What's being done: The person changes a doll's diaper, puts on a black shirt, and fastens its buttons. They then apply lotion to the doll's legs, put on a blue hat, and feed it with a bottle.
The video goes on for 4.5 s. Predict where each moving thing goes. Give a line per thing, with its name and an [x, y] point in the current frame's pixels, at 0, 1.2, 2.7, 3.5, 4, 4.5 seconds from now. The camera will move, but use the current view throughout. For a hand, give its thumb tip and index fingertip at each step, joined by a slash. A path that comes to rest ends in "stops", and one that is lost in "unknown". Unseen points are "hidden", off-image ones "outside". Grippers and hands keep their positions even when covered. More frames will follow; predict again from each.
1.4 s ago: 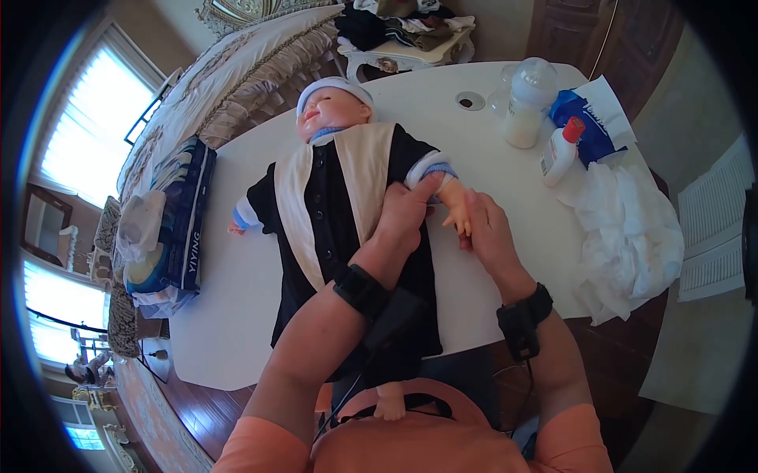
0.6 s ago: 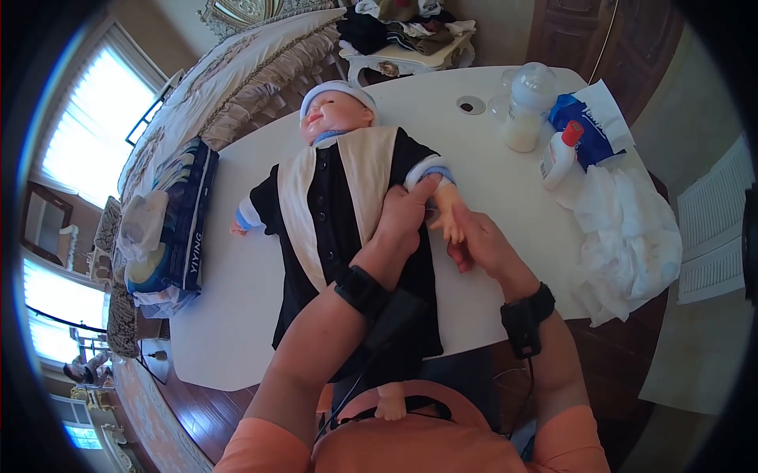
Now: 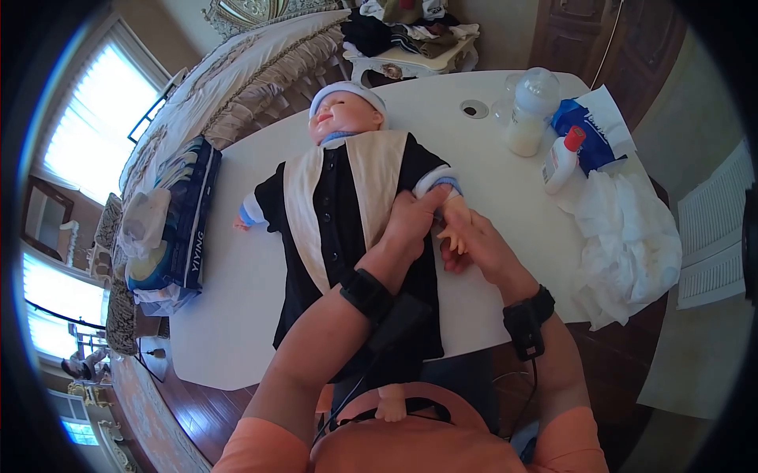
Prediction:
left hand: [441, 184]/[441, 195] [446, 188]/[442, 202] [436, 169]/[436, 184] [430, 169]/[440, 180] [442, 173]/[454, 190] [426, 165]/[446, 176]
right hand: [456, 207]/[444, 235] [450, 210]/[449, 218] [475, 195]/[463, 218] [463, 200]/[456, 217] [472, 194]/[459, 227] [470, 198]/[455, 233]

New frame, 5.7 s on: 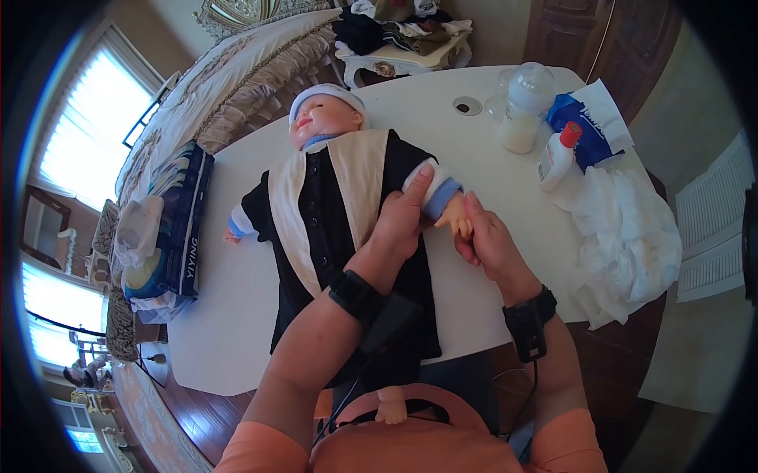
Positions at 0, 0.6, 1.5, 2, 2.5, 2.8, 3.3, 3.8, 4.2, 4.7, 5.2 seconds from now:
baby doll in black and cream outfit: [338, 222] [337, 222] [338, 222] [337, 223] [337, 226] [316, 244] [334, 241] [347, 291] [356, 295] [352, 295] [315, 324]
left hand: [422, 163]/[436, 187] [415, 160]/[434, 175] [428, 167]/[443, 186] [428, 164]/[443, 190] [434, 171]/[451, 201] [419, 167]/[441, 185] [303, 176]/[294, 163] [311, 232]/[312, 214] [315, 235]/[313, 216] [316, 237]/[311, 215] [336, 393]/[305, 333]
right hand: [470, 192]/[458, 235] [469, 195]/[464, 229] [492, 182]/[478, 206] [495, 183]/[480, 207] [497, 183]/[488, 193] [498, 185]/[501, 188] [453, 196]/[458, 184] [371, 205]/[378, 191] [379, 211]/[384, 199] [383, 217]/[386, 202] [368, 386]/[357, 379]

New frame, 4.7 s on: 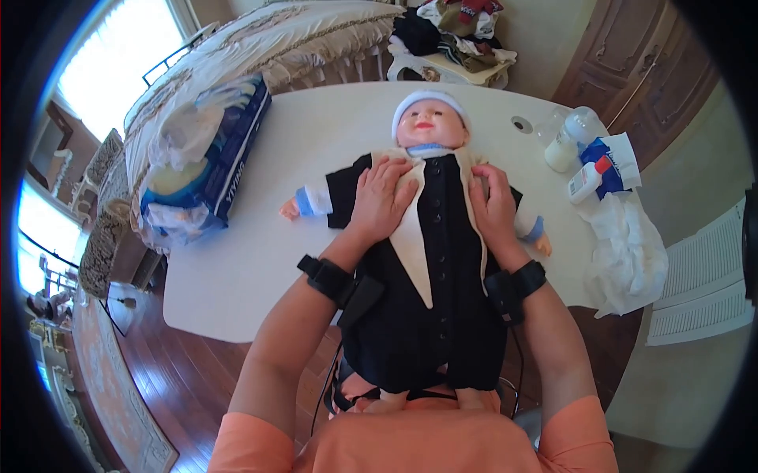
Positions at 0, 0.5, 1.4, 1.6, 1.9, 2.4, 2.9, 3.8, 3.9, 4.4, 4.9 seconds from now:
baby doll in black and cream outfit: [432, 242] [425, 248] [437, 213] [440, 191] [436, 193] [437, 195] [427, 189] [417, 162] [417, 163] [420, 176] [419, 166]
blue and white baby hat: [430, 96] [430, 96] [430, 96] [430, 96] [437, 77] hidden hidden hidden hidden hidden [402, 58]
left hand: [411, 184]/[406, 165] [415, 330]/[416, 256] [408, 295]/[426, 220] [410, 238]/[426, 188] [407, 82]/[407, 85] [414, 96]/[411, 98] [382, 106]/[386, 106] [396, 96]/[394, 94] [397, 99]/[393, 94] [385, 90]/[395, 98] [395, 80]/[402, 88]
right hand: [475, 182]/[478, 171] [453, 320]/[459, 304] [471, 220]/[482, 216] [476, 119]/[478, 119] [467, 83]/[465, 88] [460, 94]/[460, 103] [442, 98]/[439, 95] [429, 102]/[439, 75] [429, 107]/[439, 76] [445, 81]/[438, 80] [417, 77]/[422, 81]

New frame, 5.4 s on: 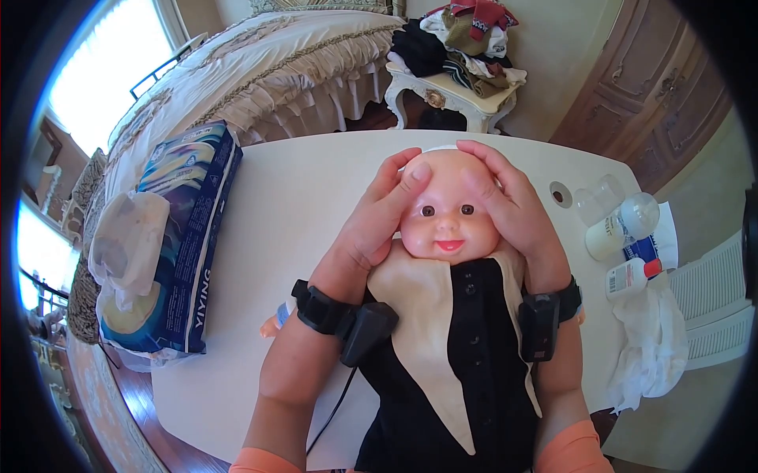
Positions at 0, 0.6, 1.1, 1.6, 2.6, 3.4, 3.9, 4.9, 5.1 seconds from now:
baby doll in black and cream outfit: [452, 331] [455, 344] [456, 344] [455, 337] [456, 335] [453, 338] [444, 349] [440, 341] [442, 341]
left hand: [429, 171]/[422, 154] [446, 174]/[425, 157] [434, 173]/[432, 159] [449, 202]/[428, 165] [406, 179]/[419, 171] [401, 205]/[410, 189] [404, 248]/[395, 196] [397, 215]/[407, 205] [382, 217]/[404, 215]
right hand: [461, 183]/[464, 148] [468, 177]/[472, 143] [474, 173]/[466, 150] [463, 189]/[462, 162] [494, 176]/[475, 164] [499, 201]/[484, 173] [479, 268]/[482, 185] [472, 214]/[468, 197] [475, 212]/[469, 199]

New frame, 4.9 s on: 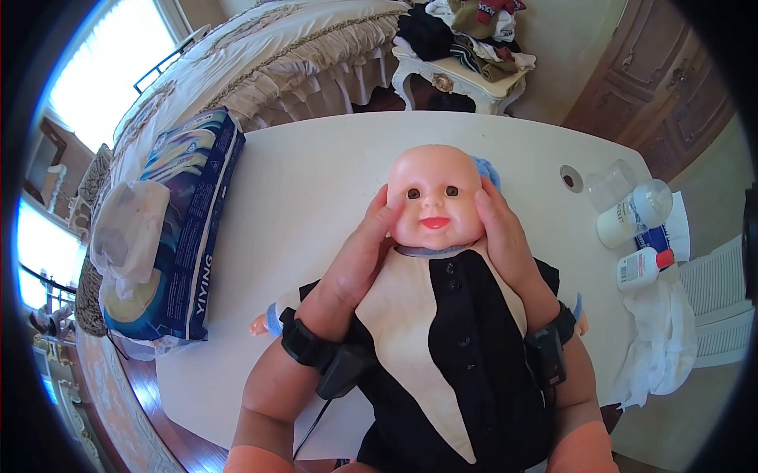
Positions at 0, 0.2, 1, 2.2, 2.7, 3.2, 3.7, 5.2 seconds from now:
baby doll in black and cream outfit: [444, 329] [445, 329] [450, 328] [448, 326] [448, 318] [446, 328] [457, 343] [457, 335]
left hand: [399, 195]/[411, 185] [384, 197]/[408, 196] [432, 245]/[392, 184] [415, 242]/[396, 191] [390, 187]/[413, 201] [383, 189]/[409, 206] [382, 202]/[398, 214] [380, 201]/[401, 216]
right hand: [478, 194]/[475, 178] [482, 192]/[476, 180] [469, 229]/[484, 172] [484, 222]/[481, 179] [488, 187]/[470, 179] [488, 188]/[468, 208] [507, 192]/[483, 211] [500, 201]/[485, 214]

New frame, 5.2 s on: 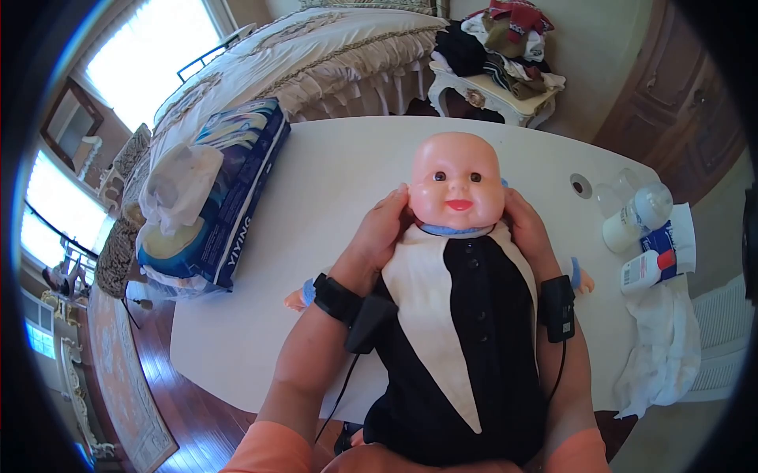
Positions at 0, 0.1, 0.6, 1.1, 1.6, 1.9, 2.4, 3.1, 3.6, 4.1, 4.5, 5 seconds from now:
left hand: [403, 182]/[419, 195] [403, 185]/[411, 204] [412, 188]/[429, 198] [409, 175]/[448, 194] [457, 222]/[406, 166] [453, 222]/[409, 173] [430, 206]/[413, 178] [429, 211]/[414, 176] [413, 197]/[411, 174] [409, 177]/[424, 176] [408, 187]/[410, 175] [428, 190]/[405, 172]
right hand: [506, 190]/[492, 202] [504, 190]/[491, 198] [502, 184]/[479, 202] [508, 182]/[480, 176] [474, 215]/[501, 171] [473, 219]/[483, 181] [485, 208]/[495, 180] [483, 208]/[489, 179] [503, 191]/[491, 179] [498, 184]/[485, 188] [499, 189]/[487, 181] [475, 200]/[490, 179]

